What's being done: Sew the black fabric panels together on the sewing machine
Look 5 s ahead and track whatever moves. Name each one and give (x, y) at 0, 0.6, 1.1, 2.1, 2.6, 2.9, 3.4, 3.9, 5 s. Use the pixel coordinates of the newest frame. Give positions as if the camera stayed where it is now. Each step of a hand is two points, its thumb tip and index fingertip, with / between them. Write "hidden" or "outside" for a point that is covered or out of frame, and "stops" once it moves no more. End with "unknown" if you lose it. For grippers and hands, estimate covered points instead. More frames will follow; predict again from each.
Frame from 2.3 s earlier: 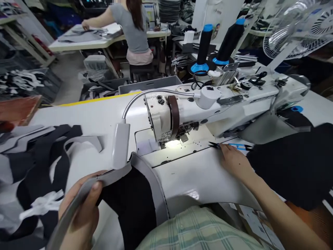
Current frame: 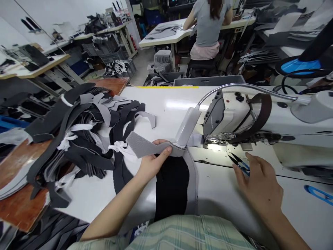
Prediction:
black fabric panel with gray trim: (173, 184) (164, 163) (162, 177) (160, 162) (160, 184) (178, 189) (182, 189) stops
blue thread snips: (240, 165) (286, 170) stops
wide dark gray curved fabric strip: hidden hidden hidden (55, 120) (133, 134) (156, 142) (167, 143) (169, 141) (171, 138)
left hand: (173, 147)/(169, 145) (157, 103)/(155, 102) (170, 141)/(170, 131) (72, 118)/(65, 120) (168, 147)/(171, 148) (188, 160)/(200, 152) (193, 155)/(203, 147) (197, 151)/(203, 146) (197, 151)/(201, 150)
right hand: (235, 163)/(238, 155) (180, 200)/(172, 199) (176, 134)/(172, 137) (187, 154)/(173, 146) (184, 165)/(175, 155) (201, 172)/(191, 164) (204, 171)/(194, 161) (208, 170)/(197, 160) (211, 170)/(198, 157)

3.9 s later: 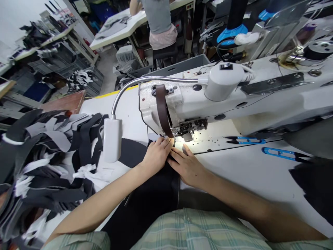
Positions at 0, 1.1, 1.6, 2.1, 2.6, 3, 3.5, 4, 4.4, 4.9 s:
black fabric panel with gray trim: (156, 194) (154, 195) (152, 194) (150, 195) (153, 188) (155, 185) (154, 179) (150, 163) (149, 147) (147, 138)
wide dark gray curved fabric strip: (133, 150) (132, 147) (134, 149) (129, 160) (140, 166) (146, 162) (159, 159) (164, 155) (167, 151) (168, 147)
left hand: (166, 151)/(172, 142) (163, 152)/(169, 148) (167, 152)/(170, 149) (156, 154)/(164, 145) (168, 157)/(173, 147) (171, 154)/(172, 146) (168, 155)/(172, 145) (166, 160)/(174, 150) (165, 161)/(174, 147) (167, 150)/(172, 148)
right hand: (177, 166)/(167, 159) (181, 165)/(168, 156) (179, 161)/(169, 151) (176, 170)/(175, 168) (176, 168)/(172, 161) (175, 169)/(172, 162) (175, 170)/(172, 163) (175, 166)/(173, 164) (180, 166)/(176, 170) (177, 163)/(172, 157)

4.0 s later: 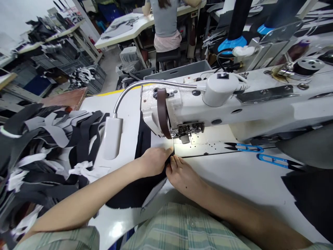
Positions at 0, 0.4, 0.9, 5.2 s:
black fabric panel with gray trim: (147, 163) (147, 147) (146, 138) hidden
wide dark gray curved fabric strip: (161, 156) (164, 152) (166, 149) hidden
left hand: (163, 161)/(172, 151) (162, 162)/(171, 149) (164, 151)/(169, 150) outside
right hand: (171, 168)/(170, 165) (176, 167)/(172, 171) (173, 165)/(169, 159) (98, 222)/(111, 232)

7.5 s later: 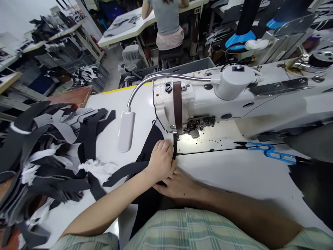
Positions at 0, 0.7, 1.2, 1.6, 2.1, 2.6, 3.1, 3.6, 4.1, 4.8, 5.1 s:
black curved fabric panel: (151, 184) (152, 179) (154, 179) (155, 182) (156, 182) (156, 180) (154, 174) (157, 176) (157, 173) (156, 155) (154, 143)
narrow dark gray fabric strip: (136, 167) (139, 168) (141, 165) (141, 165) (140, 166) (142, 165) (151, 160) (150, 161) (150, 150) (161, 152) (169, 147)
left hand: (170, 159)/(172, 155) (173, 158)/(177, 144) (174, 156)/(179, 146) (175, 157)/(181, 149) (174, 157)/(182, 145) (175, 150)/(180, 146) (176, 156)/(179, 155) (173, 150)/(179, 145) (169, 146)/(173, 144) (172, 147)/(174, 146) (172, 149)/(175, 147)
right hand: (163, 189)/(151, 185) (164, 188)/(151, 184) (166, 185)/(156, 175) (167, 182)/(158, 174) (168, 182)/(159, 176) (165, 184)/(158, 174) (166, 184)/(161, 179) (169, 178)/(167, 168) (174, 174)/(170, 162) (168, 175)/(164, 165) (166, 175)/(163, 165)

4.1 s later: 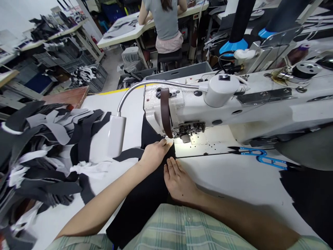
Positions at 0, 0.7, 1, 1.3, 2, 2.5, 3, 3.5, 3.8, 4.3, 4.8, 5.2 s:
black curved fabric panel: (150, 177) (150, 159) (149, 146) (148, 140) (146, 131) (143, 125) (140, 122) (142, 115) (135, 114) (136, 120) (129, 130) (128, 187)
narrow dark gray fabric strip: (143, 153) (154, 156) (162, 151) (164, 149) (165, 146) (163, 140) (161, 137) (157, 122) (154, 113) (149, 118) (144, 128) (149, 187)
wide dark gray curved fabric strip: hidden hidden hidden hidden hidden hidden hidden hidden hidden outside outside (74, 160)
left hand: (163, 150)/(168, 147) (167, 151)/(169, 150) (166, 152)/(169, 150) (165, 151)/(168, 150) (163, 152)/(169, 149) (165, 145)/(168, 149) (164, 141)/(168, 145) (160, 141)/(167, 143) (165, 146)/(170, 146) (6, 150)/(8, 152) outside (113, 136)/(119, 133)
right hand: (167, 179)/(164, 166) (161, 179)/(158, 169) (160, 180)/(157, 169) (159, 177)/(158, 168) (161, 180)/(157, 171) (148, 194)/(148, 173) (145, 185)/(149, 164) (147, 176)/(150, 159) (151, 176)/(151, 163) (148, 159)/(143, 145) (125, 160)/(132, 159) (145, 146)/(146, 150)

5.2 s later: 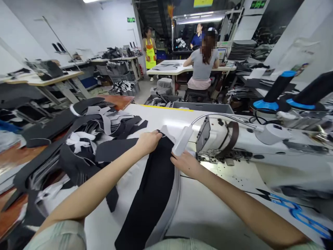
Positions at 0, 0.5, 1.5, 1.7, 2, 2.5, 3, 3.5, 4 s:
black curved fabric panel: (153, 191) (153, 203) (170, 205) (171, 204) (171, 204) (172, 205) (172, 206) (170, 203) (170, 200)
narrow dark gray fabric strip: (173, 198) (173, 213) hidden hidden hidden hidden hidden hidden hidden
wide dark gray curved fabric strip: (122, 148) (137, 153) (160, 160) (164, 155) (164, 154) (165, 155) (167, 153) (169, 151) (168, 146)
left hand: (156, 139)/(158, 138) (168, 155)/(170, 154) (189, 165)/(193, 161) (192, 165)/(195, 163) (192, 164)/(195, 163) (194, 163)/(196, 163) (192, 167)/(193, 168) (196, 165)/(193, 167) (188, 158)/(186, 154)
right hand: (176, 157)/(174, 161) (181, 186)/(176, 183) (191, 191)/(185, 184) (192, 192)/(188, 186) (193, 191)/(189, 186) (194, 191)/(192, 186) (198, 190)/(193, 186) (198, 185)/(192, 173) (197, 187)/(194, 189)

